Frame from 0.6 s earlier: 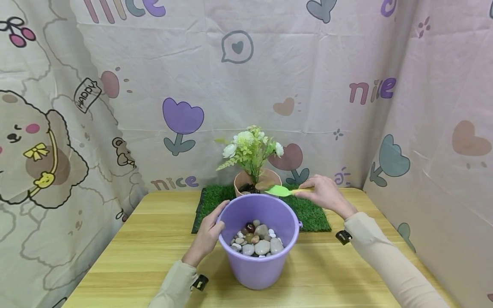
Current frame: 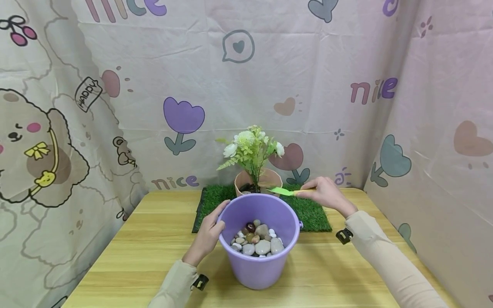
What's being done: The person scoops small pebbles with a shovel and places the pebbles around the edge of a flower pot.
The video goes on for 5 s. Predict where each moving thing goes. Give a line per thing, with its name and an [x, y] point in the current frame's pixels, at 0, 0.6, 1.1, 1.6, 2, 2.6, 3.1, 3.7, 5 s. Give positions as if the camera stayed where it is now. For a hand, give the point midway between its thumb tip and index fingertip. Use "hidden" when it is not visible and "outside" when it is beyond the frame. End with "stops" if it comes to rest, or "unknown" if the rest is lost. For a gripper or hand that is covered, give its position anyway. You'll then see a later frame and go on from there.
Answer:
green shovel with orange handle: [290, 192] [288, 191] [286, 192] [280, 196] [275, 200] [267, 223] [272, 238] [267, 237] [259, 226]
amber pebble: [250, 237] [250, 237] [250, 237] [250, 237] [250, 237] [250, 237] [250, 237] [247, 235] [238, 225]
small peach pebble: [256, 240] [256, 240] [256, 240] [256, 240] [256, 240] [256, 240] [256, 240] [253, 236] [246, 220]
right hand: [294, 195] [293, 195] [293, 197] [289, 202] [285, 207] [277, 225] [280, 234] [273, 235] [268, 230]

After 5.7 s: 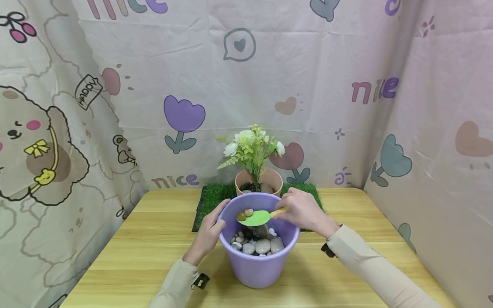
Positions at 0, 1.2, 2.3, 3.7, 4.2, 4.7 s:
green shovel with orange handle: [264, 216] [264, 211] [267, 202] [272, 186] [270, 189] [275, 189]
amber pebble: [241, 216] [239, 208] [248, 197] hidden hidden hidden
small peach pebble: [248, 212] [251, 211] [256, 201] hidden hidden hidden
right hand: [270, 218] [272, 214] [277, 206] [278, 191] [277, 196] [282, 194]

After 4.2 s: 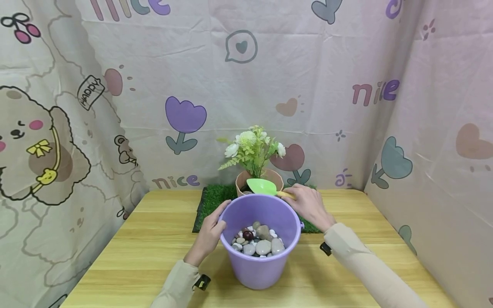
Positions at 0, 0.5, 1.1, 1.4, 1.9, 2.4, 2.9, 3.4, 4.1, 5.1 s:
green shovel with orange handle: [270, 190] [276, 190] [269, 194] [270, 197] [267, 211] [267, 227] [269, 236] [267, 232] [265, 230] [269, 230]
right hand: [278, 197] [282, 195] [276, 202] [277, 206] [277, 219] [276, 229] [276, 235] [274, 234] [269, 233] [277, 232]

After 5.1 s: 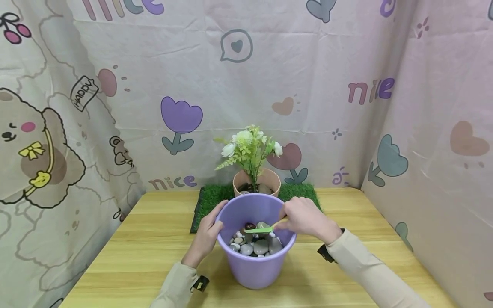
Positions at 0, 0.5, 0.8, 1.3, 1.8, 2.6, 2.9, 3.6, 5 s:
right hand: [274, 232] [273, 234] [272, 233] [267, 231] stops

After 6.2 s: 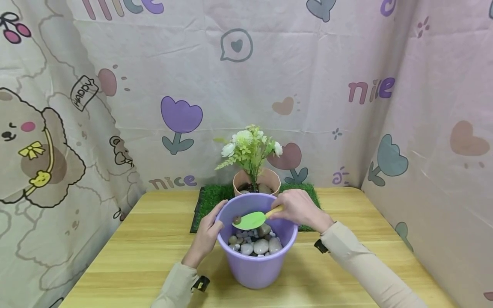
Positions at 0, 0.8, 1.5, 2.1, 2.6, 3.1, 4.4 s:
green shovel with orange handle: [260, 218] [262, 211] [272, 191] [268, 184] [268, 186] [270, 188] [264, 230]
small brown pebble: [236, 220] [235, 209] [246, 188] [249, 182] hidden hidden hidden
right hand: [266, 217] [272, 212] [280, 193] [274, 187] [273, 187] [275, 192] [270, 230]

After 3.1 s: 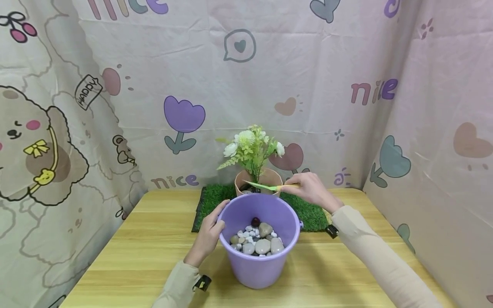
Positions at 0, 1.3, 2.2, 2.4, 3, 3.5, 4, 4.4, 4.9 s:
green shovel with orange handle: [272, 188] [266, 230] [262, 227] [264, 226] [264, 222] [261, 220] [260, 214] [261, 213] [265, 213]
glossy dark red pebble: [255, 222] [255, 222] [256, 222] [256, 224] [250, 222] [243, 219] [240, 209] [241, 208] [250, 213]
small gray-beige pebble: hidden hidden [248, 225] [247, 225] [242, 224] [235, 223] [233, 213] [234, 211] [238, 212]
right hand: [277, 192] [272, 230] [267, 227] [269, 226] [267, 221] [266, 220] [269, 215] [270, 214] [274, 214]

